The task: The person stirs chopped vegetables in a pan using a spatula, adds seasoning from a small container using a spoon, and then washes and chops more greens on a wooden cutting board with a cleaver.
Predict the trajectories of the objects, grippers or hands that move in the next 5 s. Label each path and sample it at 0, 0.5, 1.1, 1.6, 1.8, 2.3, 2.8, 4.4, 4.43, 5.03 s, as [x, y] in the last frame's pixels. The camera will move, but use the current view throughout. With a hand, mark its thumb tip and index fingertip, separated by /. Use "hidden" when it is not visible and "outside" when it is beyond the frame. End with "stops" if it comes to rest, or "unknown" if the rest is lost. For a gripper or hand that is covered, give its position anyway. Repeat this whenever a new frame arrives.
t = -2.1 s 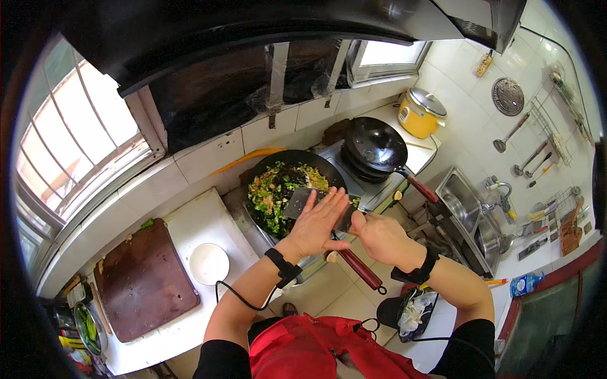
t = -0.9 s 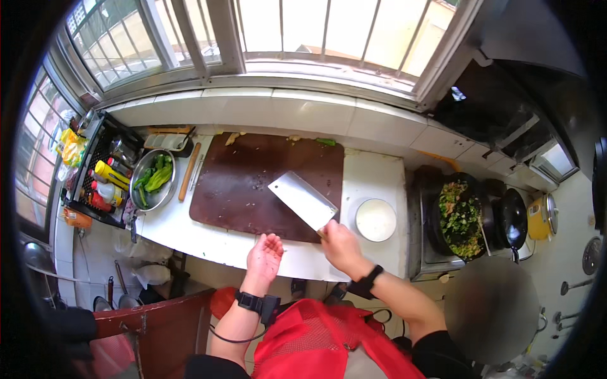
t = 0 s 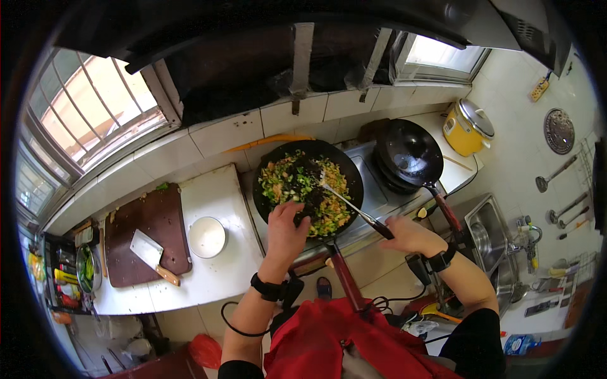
metal spatula with black handle: [351, 205] [352, 203] [373, 167] [372, 167] [356, 163] [353, 139] [350, 170] [365, 178] [365, 178] [358, 174]
left hand: [305, 220]/[297, 204] [323, 260]/[316, 256] [348, 272]/[342, 277] [348, 272]/[344, 278] [350, 271]/[346, 277] [352, 274]/[346, 279] [351, 270]/[352, 282] [357, 276]/[352, 287] [358, 275]/[352, 287] [334, 271]/[342, 275]
right hand: [384, 239]/[386, 224] [379, 237]/[382, 217] [421, 172]/[412, 161] [418, 180]/[418, 169] [400, 179]/[402, 172] [392, 144]/[398, 140] [402, 182]/[405, 171] [397, 185]/[400, 191] [398, 185]/[401, 191] [408, 193]/[407, 182]

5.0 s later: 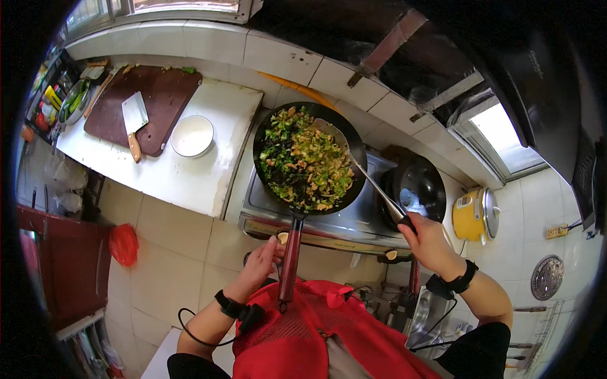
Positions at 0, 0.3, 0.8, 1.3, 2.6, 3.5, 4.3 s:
metal spatula with black handle: [368, 177] [366, 171] [381, 163] [390, 147] [392, 139] [394, 147] [358, 194]
gold stove knob: [283, 238] [284, 237] [281, 231] [292, 225] [297, 223] [301, 227] hidden
left hand: [281, 249]/[285, 258] [292, 247]/[284, 248] [284, 239]/[284, 239] [294, 231]/[296, 236] [295, 229]/[296, 233] [299, 230]/[307, 234] [301, 275]/[294, 274]
right hand: [400, 228]/[405, 217] [409, 222]/[412, 205] [416, 202]/[416, 193] [422, 184]/[422, 180] [431, 176]/[432, 164] [436, 169]/[431, 158] [377, 211]/[371, 208]

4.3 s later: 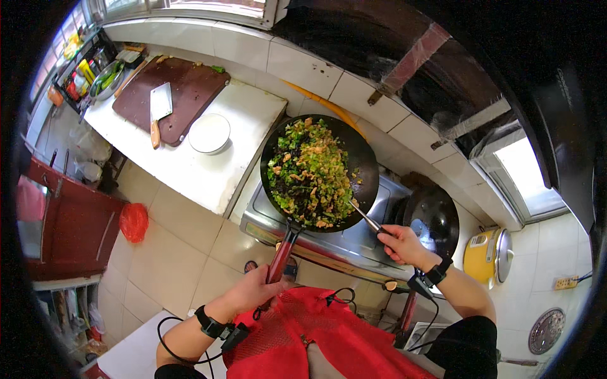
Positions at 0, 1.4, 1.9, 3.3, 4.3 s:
metal spatula with black handle: [364, 216] [367, 191] [401, 188] [344, 231] [370, 203]
left hand: [287, 286]/[282, 284] [268, 266]/[273, 281] [284, 285]/[277, 288] stops
right hand: [381, 238]/[375, 233] [406, 256]/[413, 230] [439, 211]/[442, 202] [343, 266]/[350, 271] [383, 264]/[395, 263]

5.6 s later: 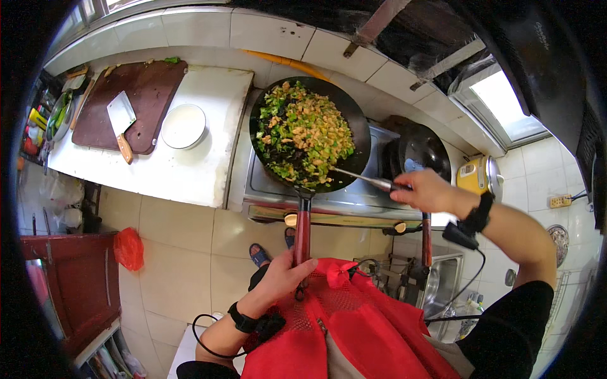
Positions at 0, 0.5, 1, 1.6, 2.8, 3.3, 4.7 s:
metal spatula with black handle: [358, 176] [335, 188] [336, 190] [357, 175] [358, 150] [372, 166] [360, 139]
left hand: [316, 261]/[310, 264] [312, 263]/[304, 268] [311, 264]/[305, 266] [311, 263]/[304, 265] [306, 263]/[303, 265] [307, 264]/[302, 265] [299, 280]/[294, 280]
right hand: [394, 197]/[398, 192] [346, 215]/[350, 217] [350, 223]/[358, 220] [377, 216]/[384, 208] [382, 198]/[387, 189] [405, 224]/[409, 194] [391, 185]/[392, 163]

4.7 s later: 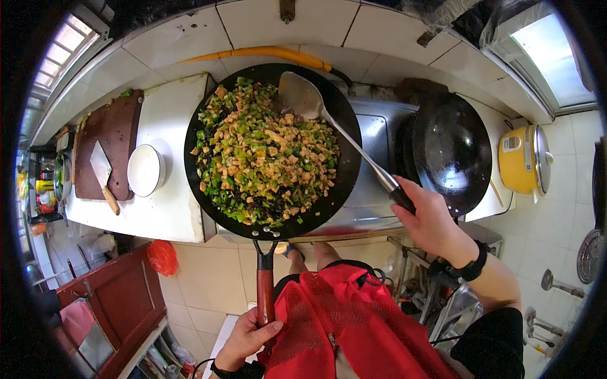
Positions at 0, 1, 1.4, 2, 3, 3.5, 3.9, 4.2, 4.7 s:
metal spatula with black handle: [349, 140] [406, 223] [379, 234] [347, 246] [338, 129] [329, 150] [357, 197] [337, 188] [334, 158]
left hand: [279, 325]/[276, 321] [239, 283]/[249, 287] [250, 281]/[254, 288] [249, 280]/[252, 289] [233, 301]/[240, 304] [283, 309]/[290, 306] [288, 310]/[288, 308] [288, 314]/[288, 313] [199, 291]/[210, 302]
right hand: [399, 205]/[400, 172] [518, 315]/[512, 296] unknown

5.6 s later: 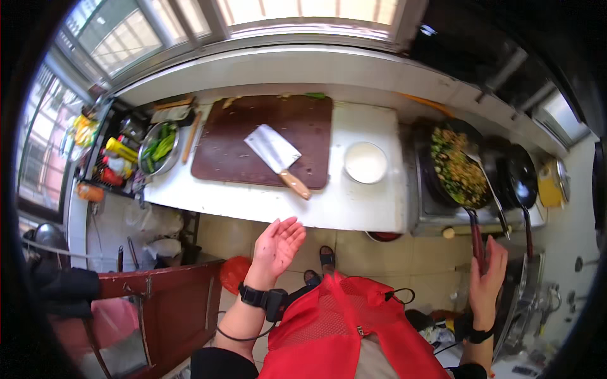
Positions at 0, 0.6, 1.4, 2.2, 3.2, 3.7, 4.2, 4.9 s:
small seasoning spoon: hidden hidden [192, 120] [185, 119] [195, 117] [188, 119] [278, 115] [497, 165]
left hand: [275, 221]/[292, 220] [213, 194]/[215, 198] [188, 190]/[188, 194] [185, 190]/[186, 194] [169, 114]/[170, 116] [172, 109]/[174, 108] [168, 122]/[173, 122] [222, 146]/[230, 146]
right hand: [478, 260]/[491, 238] [235, 164]/[235, 153] [197, 112]/[200, 114] [187, 116]/[190, 118] [201, 110]/[200, 115] [202, 111]/[200, 116] [305, 121]/[298, 127] [514, 189]/[507, 186]

